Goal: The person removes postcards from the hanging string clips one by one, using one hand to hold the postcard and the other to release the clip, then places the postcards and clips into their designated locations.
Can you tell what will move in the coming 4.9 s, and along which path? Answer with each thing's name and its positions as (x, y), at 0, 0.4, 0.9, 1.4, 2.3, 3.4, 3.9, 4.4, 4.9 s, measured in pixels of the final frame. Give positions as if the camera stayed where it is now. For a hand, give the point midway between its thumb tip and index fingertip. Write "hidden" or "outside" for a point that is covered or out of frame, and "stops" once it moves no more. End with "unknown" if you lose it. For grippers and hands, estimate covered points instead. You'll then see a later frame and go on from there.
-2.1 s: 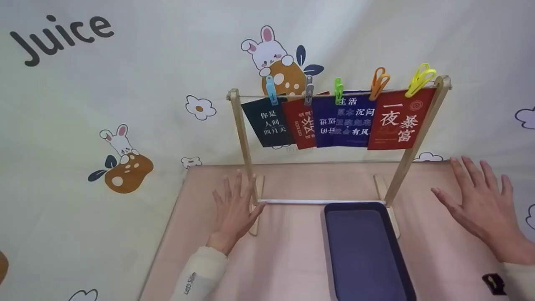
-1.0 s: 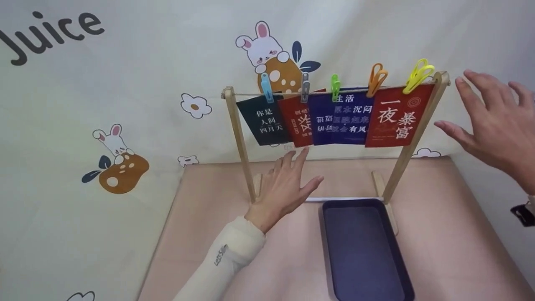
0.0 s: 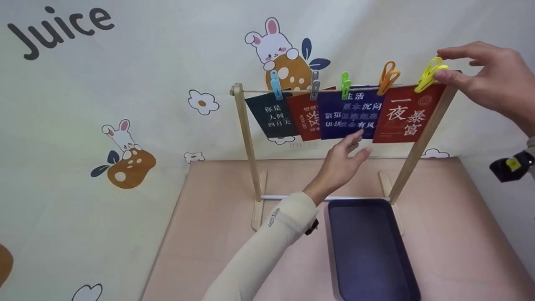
red postcard reading 一夜暴富: (407, 114) (409, 116) (411, 121) (411, 121) (404, 141) (370, 164) (344, 183) (321, 209) (312, 228)
yellow clothespin: (431, 74) (430, 75) (431, 77) (435, 76) (452, 73) (430, 119) (396, 153) (386, 192) (377, 214)
left hand: (364, 141) (376, 137) (381, 143) (382, 143) (376, 160) (343, 184) (320, 202) (300, 228) (293, 246)
right hand: (435, 65) (430, 65) (433, 68) (439, 68) (461, 64) (442, 117) (405, 156) (391, 194) (381, 215)

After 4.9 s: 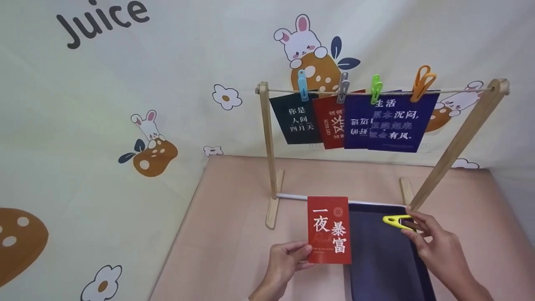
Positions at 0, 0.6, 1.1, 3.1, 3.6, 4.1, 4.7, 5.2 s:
red postcard reading 一夜暴富: (329, 230) (325, 242) (321, 234) (318, 234) (320, 234) (323, 238) stops
yellow clothespin: (397, 222) (387, 228) (377, 223) stops
left hand: (308, 246) (305, 255) (301, 250) (296, 248) (303, 247) (322, 235) (346, 215) (350, 190)
right hand: (402, 223) (392, 228) (379, 223) (376, 237) (378, 237) (384, 232) (393, 204) (415, 150)

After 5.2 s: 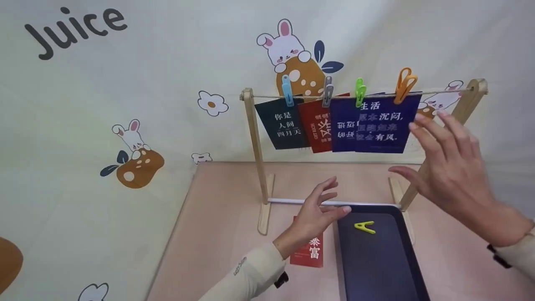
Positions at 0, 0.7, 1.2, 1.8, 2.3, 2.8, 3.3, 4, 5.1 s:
blue postcard reading 生活原本沉闷: (385, 123) (385, 123) (385, 123) (385, 124) (388, 125) (391, 125) (389, 131) (382, 146) (361, 168)
orange clothespin: (405, 85) (405, 85) (405, 85) (404, 85) (406, 85) (412, 81) (412, 78) (423, 81) (403, 135)
left hand: (340, 194) (345, 151) (349, 140) (358, 146) (360, 148) (363, 150) (361, 155) (354, 168) (337, 192)
right hand: (400, 152) (405, 97) (397, 68) (402, 73) (399, 74) (410, 70) (414, 67) (428, 72) (413, 135)

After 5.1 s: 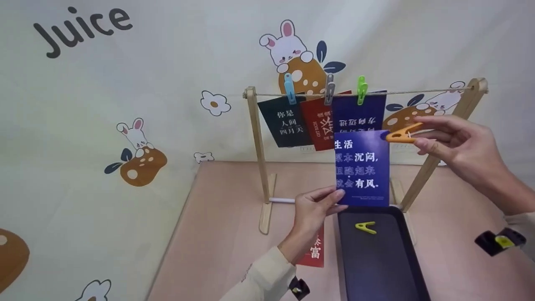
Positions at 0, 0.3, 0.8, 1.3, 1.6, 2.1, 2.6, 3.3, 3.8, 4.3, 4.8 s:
blue postcard reading 生活原本沉闷: (362, 168) (352, 183) (326, 206) (314, 231) (310, 245) (302, 249) (302, 246) stops
orange clothespin: (404, 135) (399, 149) (383, 187) (377, 215) (372, 231) (368, 243) stops
left hand: (338, 192) (330, 204) (309, 227) (298, 250) (295, 263) (289, 265) (289, 261) (288, 257) (287, 260) (293, 253) (306, 243)
right hand: (414, 135) (408, 152) (388, 189) (381, 217) (375, 233) (371, 245) stops

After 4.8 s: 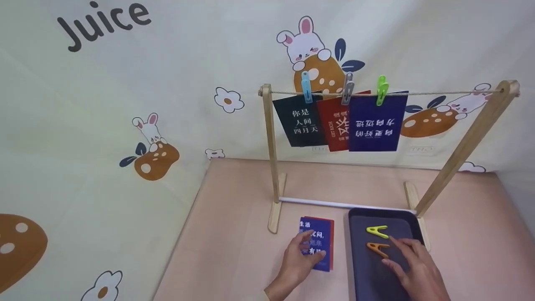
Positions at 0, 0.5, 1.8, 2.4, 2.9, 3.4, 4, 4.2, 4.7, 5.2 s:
blue postcard reading 向更好的方向迈进: (377, 122) (377, 122) (377, 122) (377, 122) (376, 122) (375, 125) (377, 126) (377, 128) (380, 142) (362, 155)
green clothespin: (382, 89) (382, 89) (382, 89) (382, 89) (380, 89) (381, 89) (384, 88) (385, 85) (384, 84) (382, 103)
left hand: (316, 244) (327, 230) (338, 173) (350, 142) (352, 137) (354, 142) (360, 149) (360, 151) (362, 165) (344, 177)
right hand: (384, 252) (394, 242) (404, 153) (389, 96) (371, 78) (370, 83) (379, 85) (381, 82) (387, 81) (383, 101)

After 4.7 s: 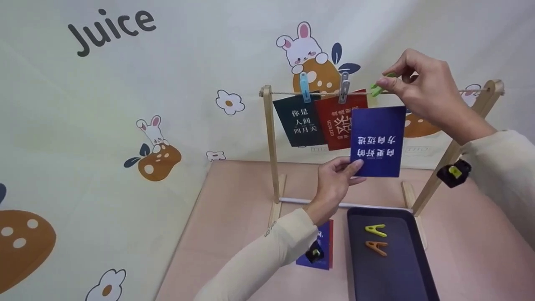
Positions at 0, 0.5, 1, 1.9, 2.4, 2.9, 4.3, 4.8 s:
blue postcard reading 向更好的方向迈进: (377, 142) (359, 154) (347, 176) (327, 212) (323, 229) (319, 242) (314, 244) (314, 243)
green clothespin: (380, 86) (378, 104) (376, 137) (382, 200) (374, 224) (379, 253) (376, 263) (376, 261)
left hand: (359, 163) (341, 175) (328, 193) (313, 228) (309, 245) (306, 257) (296, 257) (297, 258)
right hand: (381, 82) (378, 101) (375, 139) (378, 205) (370, 229) (372, 257) (375, 266) (373, 260)

